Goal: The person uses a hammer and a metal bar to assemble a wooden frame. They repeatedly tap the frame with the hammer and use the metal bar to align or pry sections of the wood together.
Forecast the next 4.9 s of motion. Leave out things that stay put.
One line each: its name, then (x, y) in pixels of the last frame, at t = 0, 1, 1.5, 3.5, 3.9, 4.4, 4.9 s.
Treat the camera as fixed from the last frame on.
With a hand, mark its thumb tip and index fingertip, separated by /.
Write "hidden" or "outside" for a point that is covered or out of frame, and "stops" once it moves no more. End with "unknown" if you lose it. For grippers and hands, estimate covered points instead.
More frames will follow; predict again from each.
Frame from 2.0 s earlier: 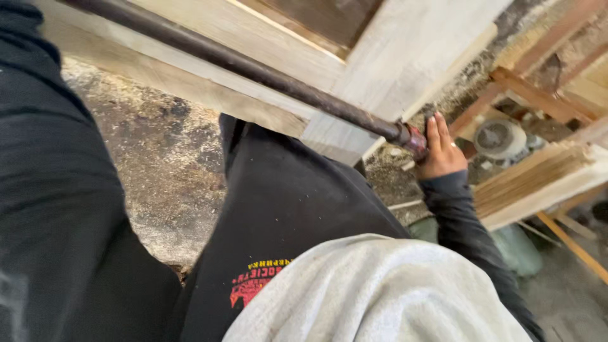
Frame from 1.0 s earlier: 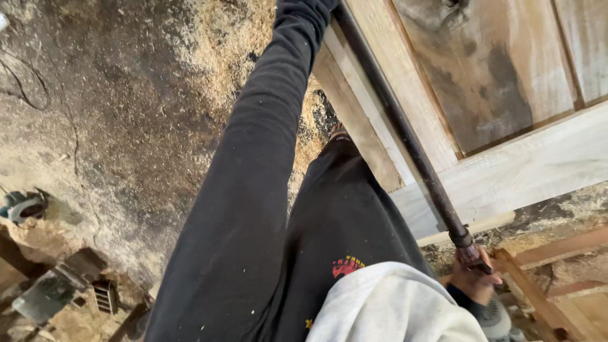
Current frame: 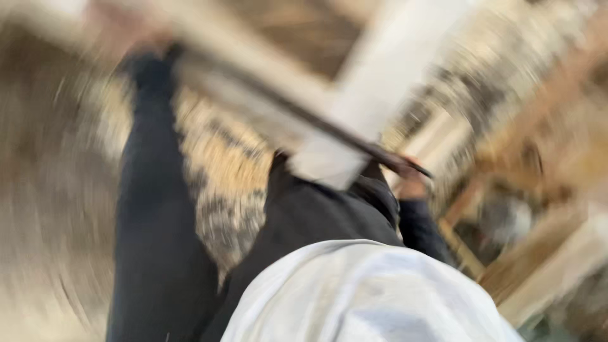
left hand: (143, 2)/outside outside outside outside outside outside outside
right hand: (405, 158)/(404, 148) (561, 67)/(568, 48) outside unknown

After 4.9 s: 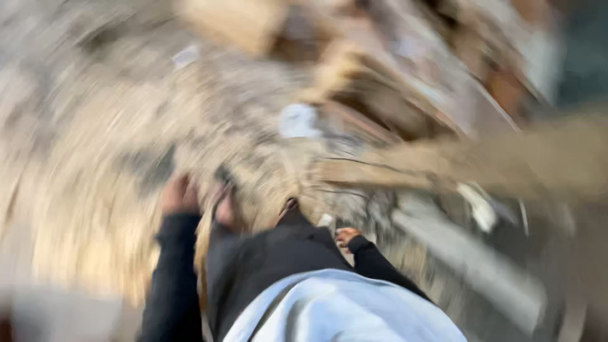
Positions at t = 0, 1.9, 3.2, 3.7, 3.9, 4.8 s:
claw hammer with wooden handle: hidden (59, 337) outside outside outside outside
orange plastic nail container: hidden outside (470, 310) outside outside outside
left hand: (197, 177)/(192, 167) (70, 323)/(54, 314) (437, 272)/(444, 280) (469, 341)/outside outside outside
right hand: (330, 228)/(325, 225) (136, 303)/(136, 281) outside outside outside outside

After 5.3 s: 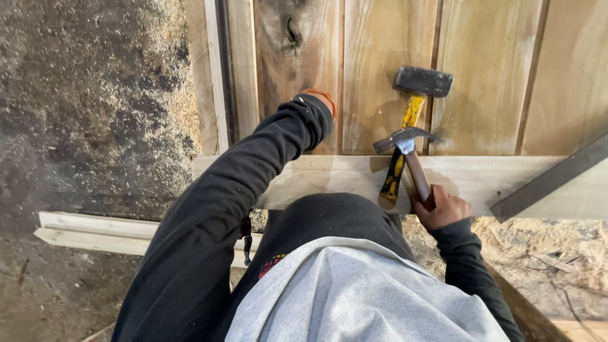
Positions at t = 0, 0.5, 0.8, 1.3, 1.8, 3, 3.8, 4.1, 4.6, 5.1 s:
claw hammer with wooden handle: (414, 168) (411, 162) (408, 162) (410, 166) (405, 162) (399, 157) (343, 154) (329, 144) (345, 222) (304, 235)
orange plastic nail container: (320, 103) (309, 97) (298, 85) (289, 83) (289, 85) (266, 63) hidden hidden hidden hidden
small metal nails: hidden hidden hidden hidden hidden hidden hidden hidden (239, 188) (247, 175)
left hand: (318, 122)/(320, 110) (307, 108)/(315, 92) (299, 99)/(310, 79) (287, 100)/(301, 75) (284, 104)/(314, 78) (201, 82)/(200, 71) (228, 201)/(235, 196) (207, 201)/(218, 196) (225, 183)/(235, 180) (240, 149)/(248, 141)
right hand: (414, 198)/(431, 194) (409, 190)/(427, 192) (407, 192)/(425, 193) (405, 193)/(427, 198) (405, 193)/(424, 193) (402, 189)/(415, 185) (344, 178)/(357, 169) (324, 159)/(332, 158) (331, 237)/(340, 240) (289, 244)/(300, 242)

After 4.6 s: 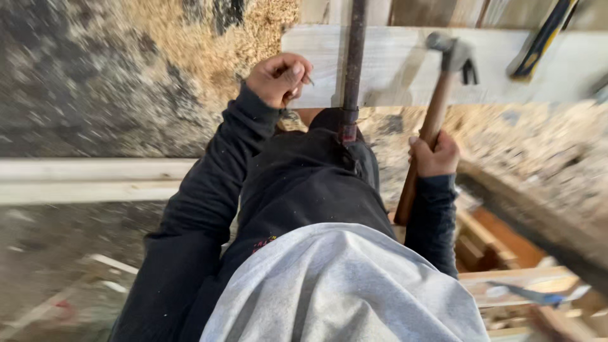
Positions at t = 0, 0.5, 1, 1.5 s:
claw hammer with wooden handle: (432, 119) (384, 138) (342, 147) (337, 147)
small metal nails: (309, 79) (332, 56) (360, 28) outside
left hand: (288, 72)/(302, 68) (325, 13)/(333, 1) outside outside/(383, 4)
right hand: (413, 138)/(421, 140) (369, 150)/(376, 147) (325, 146)/(327, 148) (337, 140)/(341, 128)

